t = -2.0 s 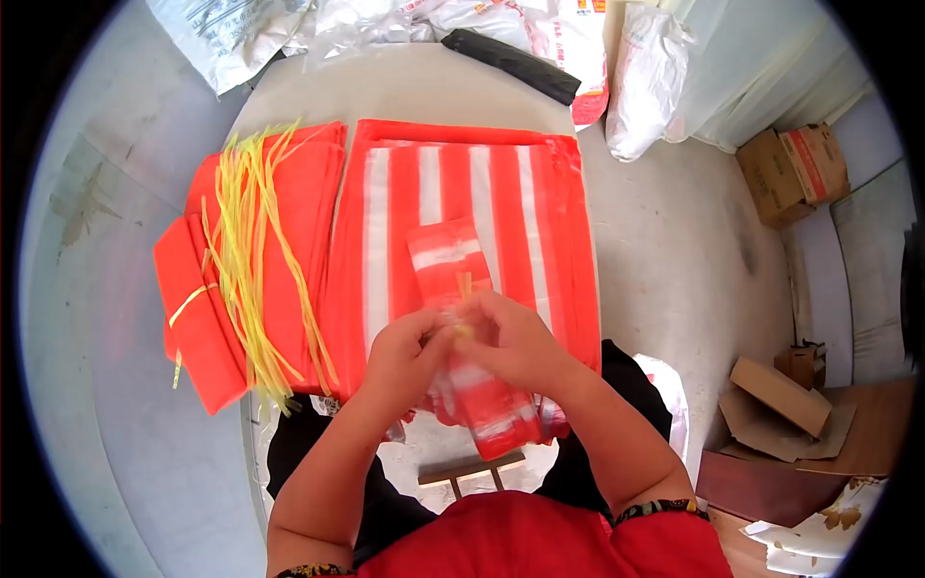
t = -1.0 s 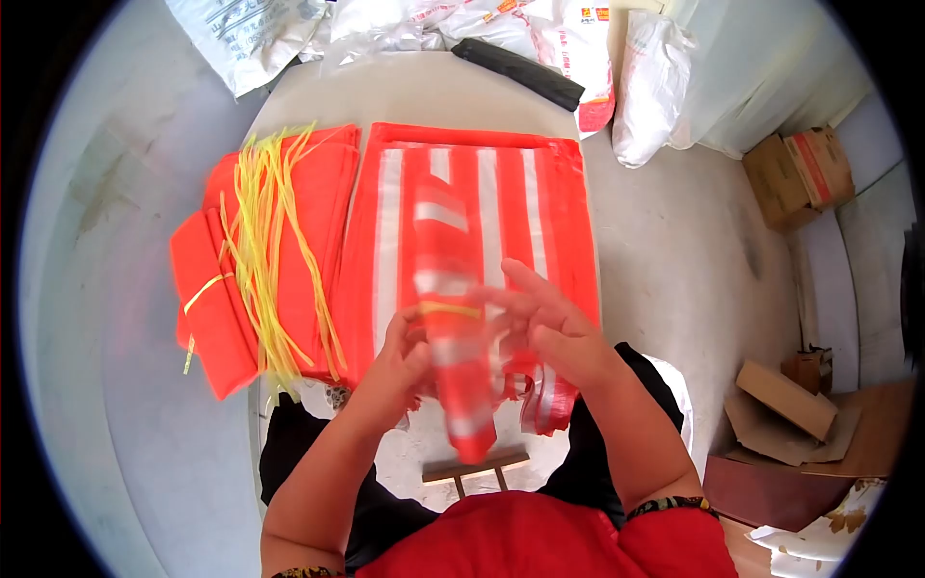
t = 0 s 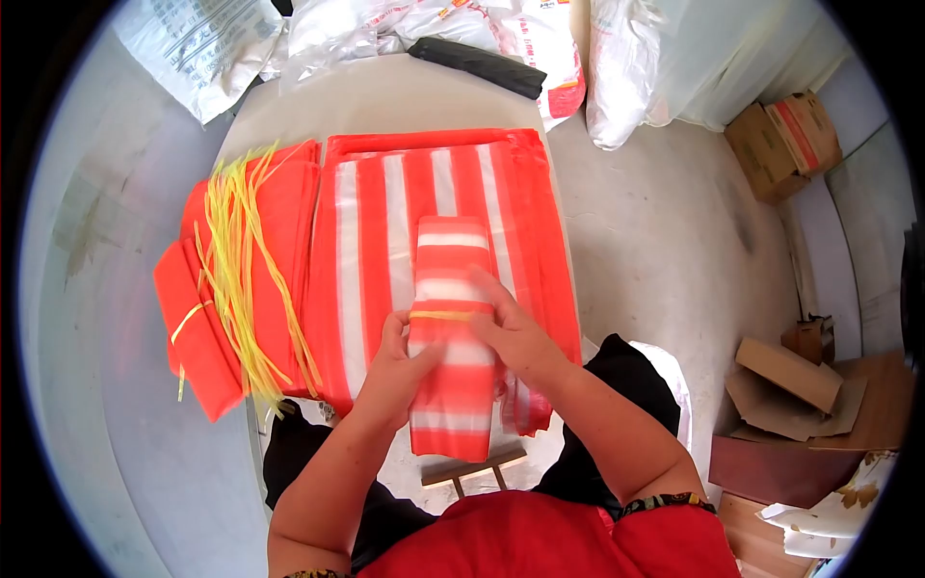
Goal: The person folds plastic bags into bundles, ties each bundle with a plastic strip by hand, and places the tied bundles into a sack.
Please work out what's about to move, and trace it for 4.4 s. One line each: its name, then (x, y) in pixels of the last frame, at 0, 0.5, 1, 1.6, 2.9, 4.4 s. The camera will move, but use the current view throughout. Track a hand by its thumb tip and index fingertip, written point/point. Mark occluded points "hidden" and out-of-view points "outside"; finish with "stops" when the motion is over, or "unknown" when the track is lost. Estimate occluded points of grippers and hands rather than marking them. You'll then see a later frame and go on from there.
red and white striped bag bundle tied with a yellow strip: (452, 332) (467, 328) (472, 368) (466, 363) (721, 368) (644, 410)
left hand: (443, 339)/(423, 312) (442, 371)/(444, 328) (419, 397)/(428, 360) (418, 389)/(429, 378) (485, 491)/(502, 467) (459, 472)/(455, 457)
right hand: (469, 316)/(470, 275) (517, 278)/(545, 242) (514, 272)/(514, 248) (520, 271)/(523, 252) (731, 386)/(730, 343) (636, 426)/(655, 416)

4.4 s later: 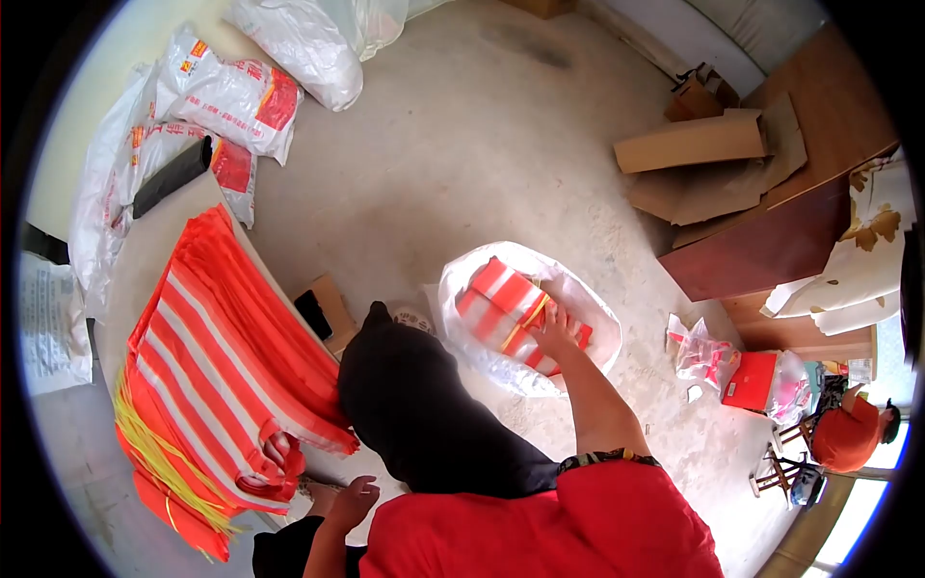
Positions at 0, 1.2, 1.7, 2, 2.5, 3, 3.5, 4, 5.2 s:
red and white striped bag bundle tied with a yellow strip: (520, 314) (537, 333) (537, 333) (537, 333) hidden hidden hidden hidden hidden
left hand: (375, 493)/(371, 480) (249, 541)/(247, 540) (249, 554)/(249, 557) (251, 564)/(253, 570) outside outside outside outside (268, 553)/(230, 541)
right hand: (529, 332)/(548, 305) (380, 348)/(377, 308) (381, 387)/(373, 356) (414, 386)/(405, 353) (414, 364)/(405, 338) (437, 344)/(424, 326) (451, 341)/(440, 326) (452, 345)/(442, 324) (446, 336)/(431, 322)

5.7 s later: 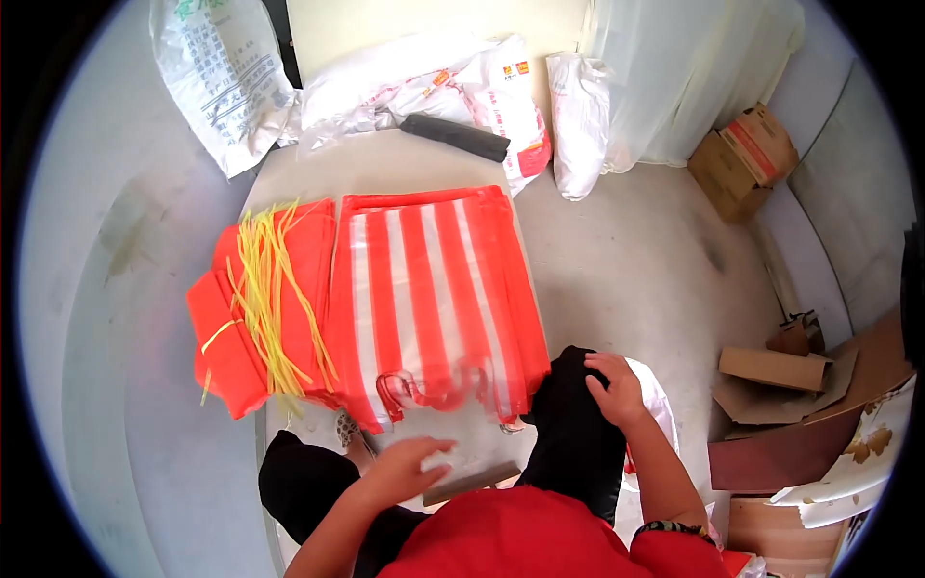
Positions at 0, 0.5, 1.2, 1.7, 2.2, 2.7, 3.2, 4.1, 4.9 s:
left hand: (445, 470)/(451, 443) (392, 376)/(388, 334) (390, 381)/(384, 314) (357, 322)/(346, 280) (370, 321)/(349, 278) (342, 356)/(331, 313) (355, 331)/(338, 295) (360, 310)/(349, 274) (403, 378)/(414, 349)
right hand: (588, 379)/(590, 363) (441, 484)/(431, 475) (458, 490)/(461, 487) (449, 470)/(451, 470) (439, 474)/(440, 474) (426, 491)/(429, 491) (390, 476)/(378, 474) (468, 334)/(468, 299) (443, 360)/(438, 351)

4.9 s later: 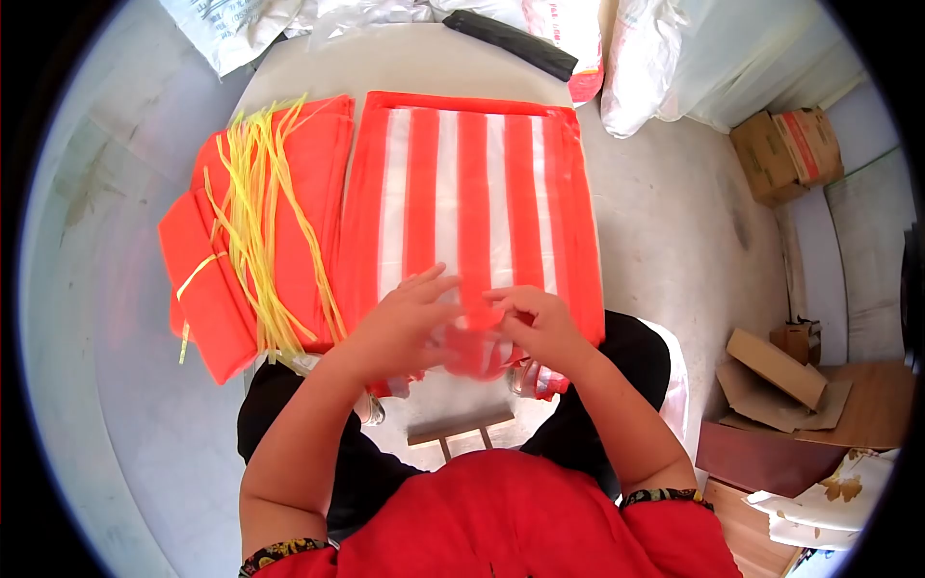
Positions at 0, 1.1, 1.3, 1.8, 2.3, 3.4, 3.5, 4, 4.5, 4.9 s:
left hand: (446, 350)/(465, 313) (348, 254)/(349, 241) (351, 262)/(352, 246) (371, 338)/(371, 286) (392, 327)/(405, 309) (443, 331)/(465, 306) (442, 332)/(466, 307) (440, 340)/(472, 314) (447, 320)/(465, 299) (447, 311)/(465, 295)
right hand: (500, 329)/(493, 315) (493, 275)/(481, 273) (494, 273)/(481, 274) (470, 301)/(465, 289) (418, 369)/(394, 360) (499, 325)/(485, 310) (496, 341)/(483, 329) (501, 334)/(484, 326) (560, 272)/(556, 245) (587, 279)/(591, 246)

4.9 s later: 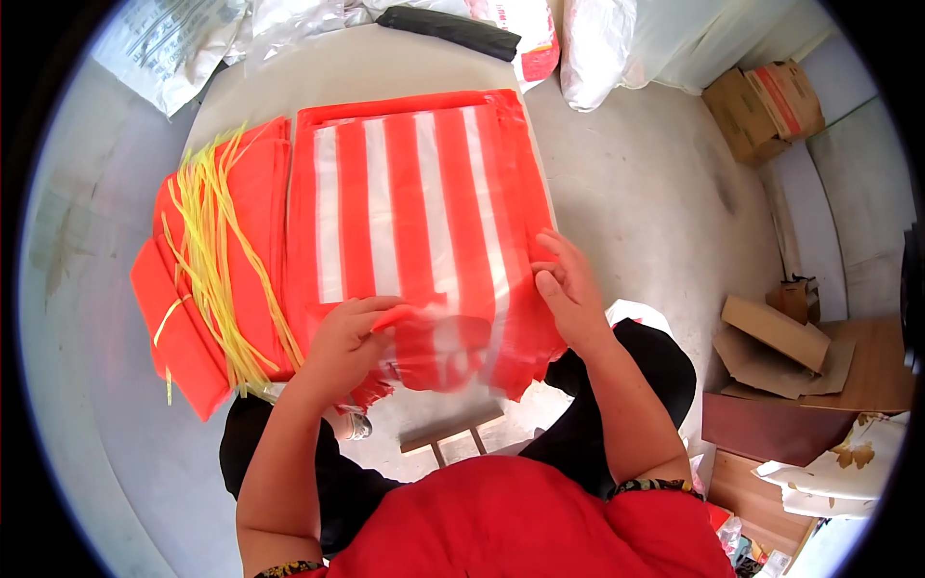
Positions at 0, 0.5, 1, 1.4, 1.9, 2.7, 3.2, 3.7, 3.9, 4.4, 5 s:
red and white striped plastic bags: (415, 234) (421, 237) (407, 233) (403, 231) (399, 232) (401, 232) (400, 230) (403, 227) (402, 227) (404, 230) (403, 257)
left hand: (386, 332)/(404, 313) (388, 336)/(407, 315) (393, 357)/(422, 330) (393, 368)/(411, 340) (395, 364)/(406, 342) (400, 349)/(410, 334) (401, 319)/(400, 301) (402, 336)/(407, 305) (396, 337)/(403, 303) (358, 325)/(361, 301) (334, 311)/(326, 315)
right hand: (537, 277)/(540, 239) (533, 297)/(524, 257) (478, 314)/(456, 316) (446, 342)/(429, 320) (442, 334)/(438, 327) (415, 312)/(413, 304) (437, 331)/(429, 319) (443, 332)/(432, 309) (442, 336)/(424, 311) (450, 311)/(440, 296) (450, 287)/(451, 269)

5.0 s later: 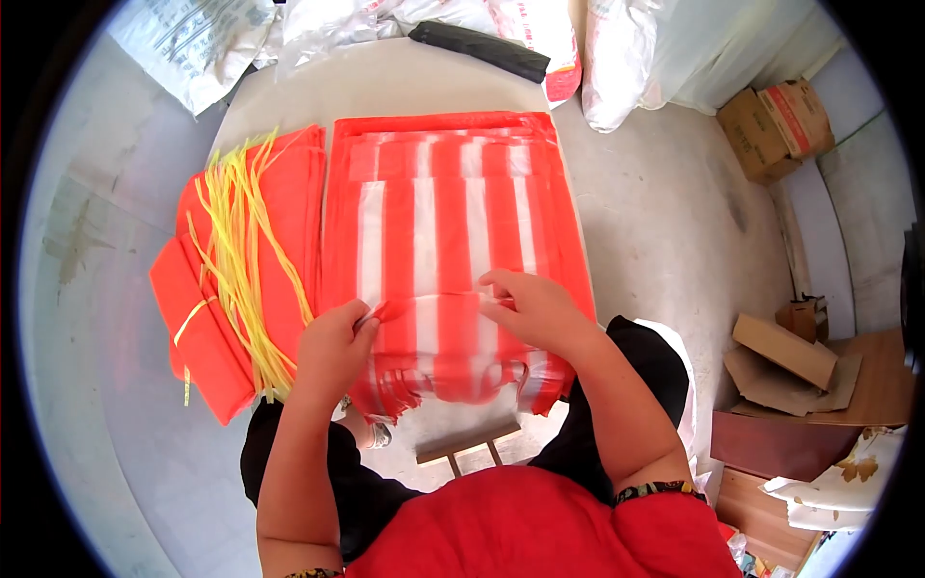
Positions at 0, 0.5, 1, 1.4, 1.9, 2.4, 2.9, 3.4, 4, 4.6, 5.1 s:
red and white striped plastic bags: (445, 272) (450, 269) (452, 267) (451, 265) (455, 294) (458, 302) (457, 299) (461, 297) (456, 329) (454, 299) (474, 279)
left hand: (375, 322)/(365, 325) (366, 322)/(359, 316) (355, 350)/(366, 315) (348, 348)/(368, 314) (344, 325)/(350, 321) (350, 299)/(346, 305) (361, 292)/(344, 294) (427, 359)/(438, 307) (363, 357)/(371, 332) (426, 327)/(443, 283) (383, 330)/(393, 297)
right hand: (490, 303)/(489, 285) (537, 316)/(530, 298) (555, 335)/(527, 297) (557, 325)/(527, 296) (562, 311)/(556, 297) (559, 309)/(551, 293) (558, 302)/(551, 282) (495, 363)/(479, 301) (551, 346)/(530, 311) (483, 316)/(460, 286) (569, 268)/(568, 232)

